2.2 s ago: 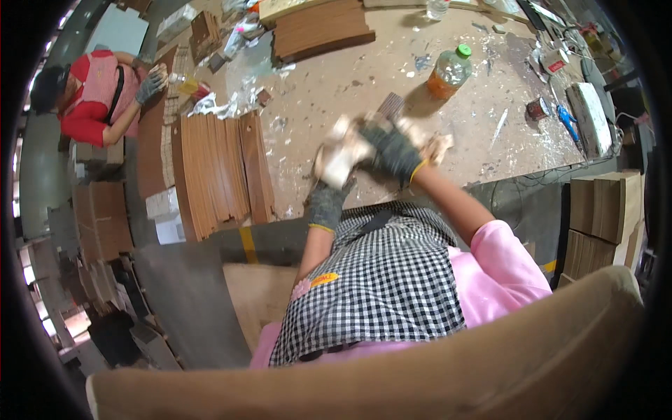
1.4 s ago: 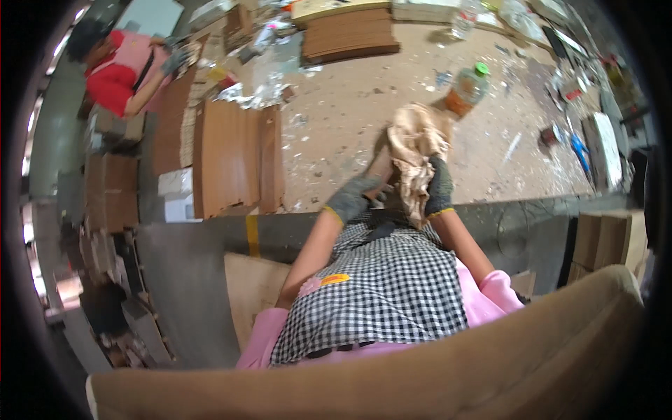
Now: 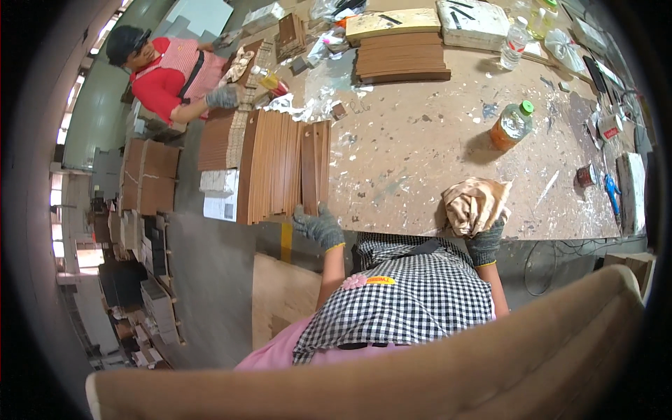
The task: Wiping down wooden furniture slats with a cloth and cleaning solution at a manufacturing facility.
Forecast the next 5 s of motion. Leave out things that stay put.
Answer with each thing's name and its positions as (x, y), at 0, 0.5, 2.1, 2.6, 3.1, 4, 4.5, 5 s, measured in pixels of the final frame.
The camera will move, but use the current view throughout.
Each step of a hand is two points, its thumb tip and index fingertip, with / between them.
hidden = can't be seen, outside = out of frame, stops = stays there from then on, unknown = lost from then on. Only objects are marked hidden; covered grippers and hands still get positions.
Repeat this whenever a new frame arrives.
stained beige cloth: (475, 205) (475, 202) (469, 171) (437, 125) (450, 189) (404, 193) (426, 160) (422, 178)
brown wooden slat: (310, 170) (316, 154) hidden hidden hidden hidden hidden hidden
brown wooden slat: hidden hidden (415, 165) (406, 178) (415, 165) (430, 165) (411, 198) (385, 170)
left hand: (320, 206)/(294, 208) (393, 119)/(385, 93) (393, 189)/(397, 183) (385, 197)/(392, 190) (390, 207)/(393, 195) (389, 197)/(396, 188) (412, 208)/(400, 193) (379, 200)/(365, 191)
right hand: (463, 216)/(480, 197) (466, 221)/(483, 198) (456, 197)/(466, 178) (424, 154)/(432, 128) (461, 198)/(461, 183) (403, 226)/(398, 203) (432, 201)/(422, 177) (418, 193)/(419, 176)

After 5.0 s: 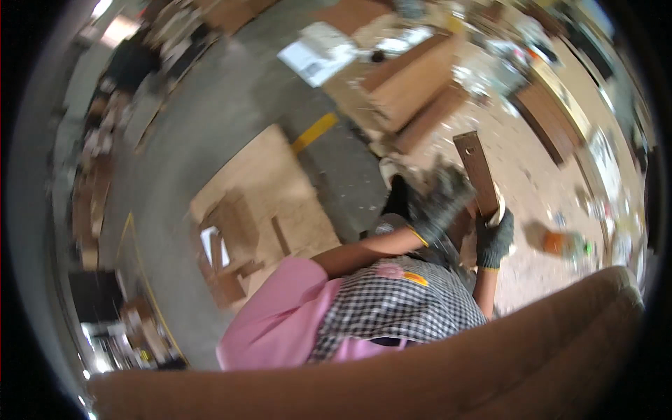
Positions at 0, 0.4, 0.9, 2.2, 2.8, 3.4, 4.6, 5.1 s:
stained beige cloth: (494, 208) (493, 211) (501, 249) (498, 263) (497, 263) (472, 203) (490, 240) (515, 230)
brown wooden slat: (477, 174) (480, 155) (485, 115) hidden hidden hidden hidden hidden
brown wooden slat: hidden hidden hidden hidden (537, 142) (491, 193) (494, 198) (488, 202)
left hand: (467, 191)/(460, 173) (494, 193)/(462, 158) (476, 142)/(469, 113) (512, 130)/(515, 101) (516, 111)/(519, 109) (440, 188)/(450, 196) (449, 199)/(458, 192) (459, 198)/(464, 191)
right hand: (481, 214)/(493, 204) (480, 214)/(495, 206) (502, 259)/(520, 254) (487, 273)/(507, 275) (488, 277)/(505, 276) (450, 225)/(457, 194) (510, 228)/(511, 216) (521, 206)/(536, 205)

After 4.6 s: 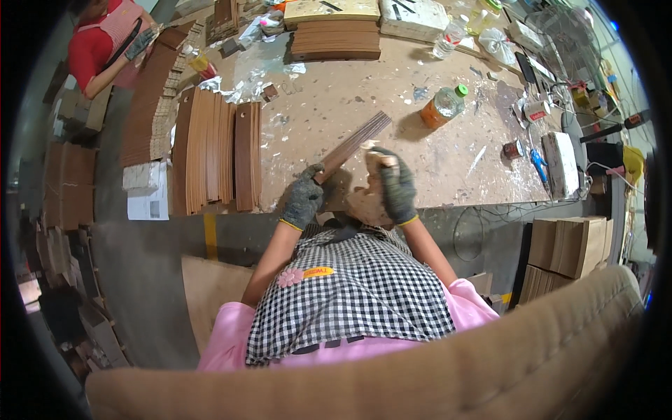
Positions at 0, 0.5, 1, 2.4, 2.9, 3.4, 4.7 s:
stained beige cloth: (373, 189) (394, 141) (359, 189) (358, 122) (376, 144) (393, 163) (392, 177)
brown wooden slat: (351, 146) (350, 153) (352, 147) (251, 135) (253, 137) (247, 139) hidden
left hand: (321, 188)/(323, 174) (327, 179)/(327, 167) (334, 179)/(333, 172) (263, 162)/(242, 156) (258, 167)/(238, 160) (260, 174)/(232, 170) (306, 77)/(297, 58)
right hand: (376, 164)/(368, 153) (378, 121)/(389, 105) (372, 177)/(375, 169) (369, 113)/(368, 107) (385, 126)/(386, 117) (408, 149)/(408, 139) (404, 181)/(409, 159)

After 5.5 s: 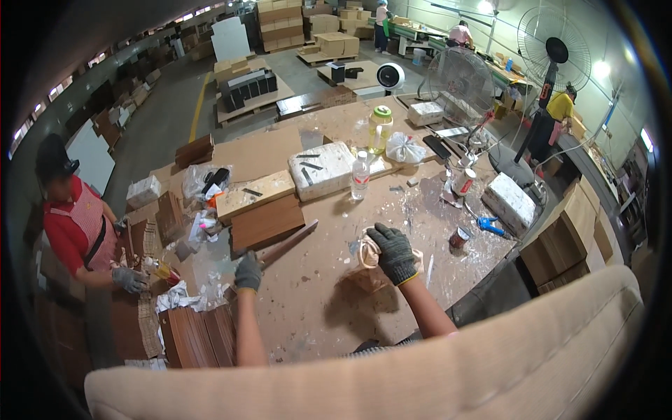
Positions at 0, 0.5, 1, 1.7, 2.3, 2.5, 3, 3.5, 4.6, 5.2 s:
stained beige cloth: (373, 262) (372, 264) (419, 268) (403, 260) (317, 301) (309, 314) (305, 319) (307, 341) (297, 349) (311, 349)
green-capped bottle of orange liquid: hidden hidden (425, 232) (376, 253) stops
brown wooden slat: (284, 246) (297, 285) (301, 278) (304, 299) (317, 281) (310, 293) (309, 295) (307, 306) (254, 370) (234, 340)
left hand: (261, 260)/(255, 254) (285, 317)/(284, 316) (293, 309)/(287, 306) (293, 330)/(289, 324) (296, 329)/(290, 322) (295, 331)/(289, 324) (286, 331)/(280, 323) (290, 349)/(296, 342) (264, 365)/(262, 355) (274, 345)/(248, 342)
right hand: (383, 245)/(375, 229) (374, 241)/(372, 228) (427, 253)/(423, 251) (396, 258)/(400, 239) (310, 323)/(299, 303) (310, 335)/(293, 318) (300, 344)/(284, 330) (308, 351)/(289, 337) (297, 367)/(284, 346) (310, 370)/(304, 349)

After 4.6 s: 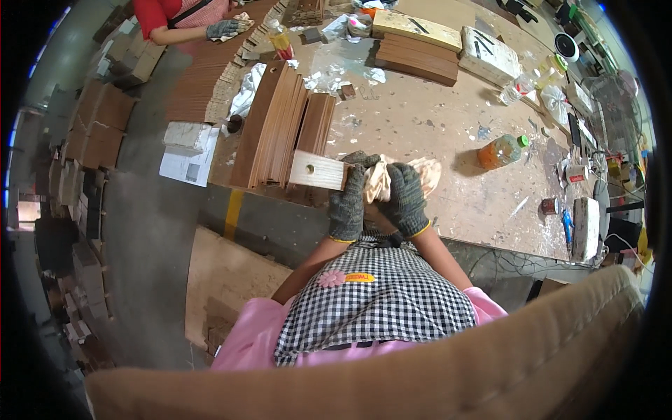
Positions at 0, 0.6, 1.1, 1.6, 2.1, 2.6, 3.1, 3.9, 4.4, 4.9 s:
stained beige cloth: (394, 178) (407, 187) (414, 204) (442, 205) (430, 204) (429, 205) (438, 200) (427, 182) (412, 185) (413, 196)
brown wooden slat: (336, 174) (343, 128) (304, 122) (313, 132) hidden hidden hidden hidden hidden hidden
brown wooden slat: hidden hidden hidden hidden hidden hidden (424, 89) (419, 152) (408, 155) (404, 158)
left hand: (360, 171)/(360, 162) (388, 156)/(354, 140) (314, 151)/(289, 128) (315, 157)/(304, 131) (372, 87)/(363, 60) (371, 72)/(359, 57) (379, 86)/(378, 77) (376, 188)/(380, 182) (379, 193)/(374, 195) (362, 173)/(373, 174)
right hand: (376, 198)/(386, 167) (387, 209)/(401, 183) (434, 213)/(449, 189) (468, 217)/(490, 205) (454, 221)/(472, 204) (446, 227)/(467, 208) (454, 220)/(473, 202) (377, 194)/(386, 162) (378, 196)/(380, 170) (372, 218)/(367, 199)

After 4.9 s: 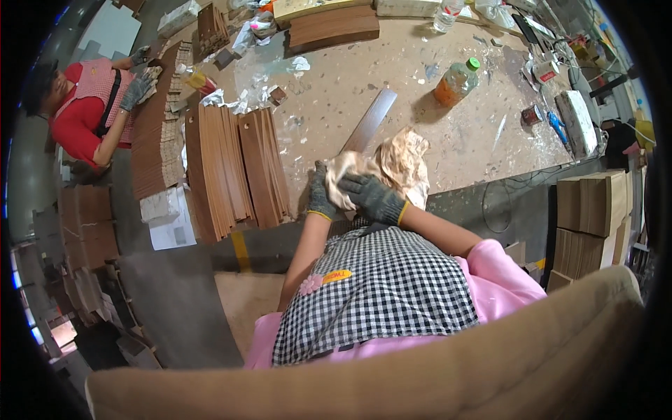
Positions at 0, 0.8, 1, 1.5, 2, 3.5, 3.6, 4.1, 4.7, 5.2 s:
stained beige cloth: (386, 168) (431, 132) (417, 132) (391, 142) (399, 146) (428, 157) (426, 158) (436, 161) (420, 135) (403, 121)
brown wooden slat: (364, 132) (369, 146) (363, 152) (389, 118) (328, 137) hidden hidden hidden hidden hidden
brown wooden slat: hidden hidden hidden hidden hidden hidden hidden (362, 50) (359, 104) (353, 143)
left hand: (329, 164)/(341, 160) (345, 164)/(345, 156) (335, 156)/(346, 151) (355, 167)/(349, 155) (333, 162)/(308, 145) (309, 82)/(294, 59) (308, 65)/(290, 46) (323, 61)/(318, 53) (339, 161)/(340, 151) (351, 176)/(347, 162)
right hand: (355, 206)/(342, 190) (401, 124)/(400, 103) (378, 137)/(379, 114) (366, 171)/(355, 148) (377, 136)/(380, 116) (437, 170)/(449, 150) (434, 171)/(447, 152) (440, 174)/(453, 157) (371, 129)/(379, 130) (357, 121)/(355, 101)

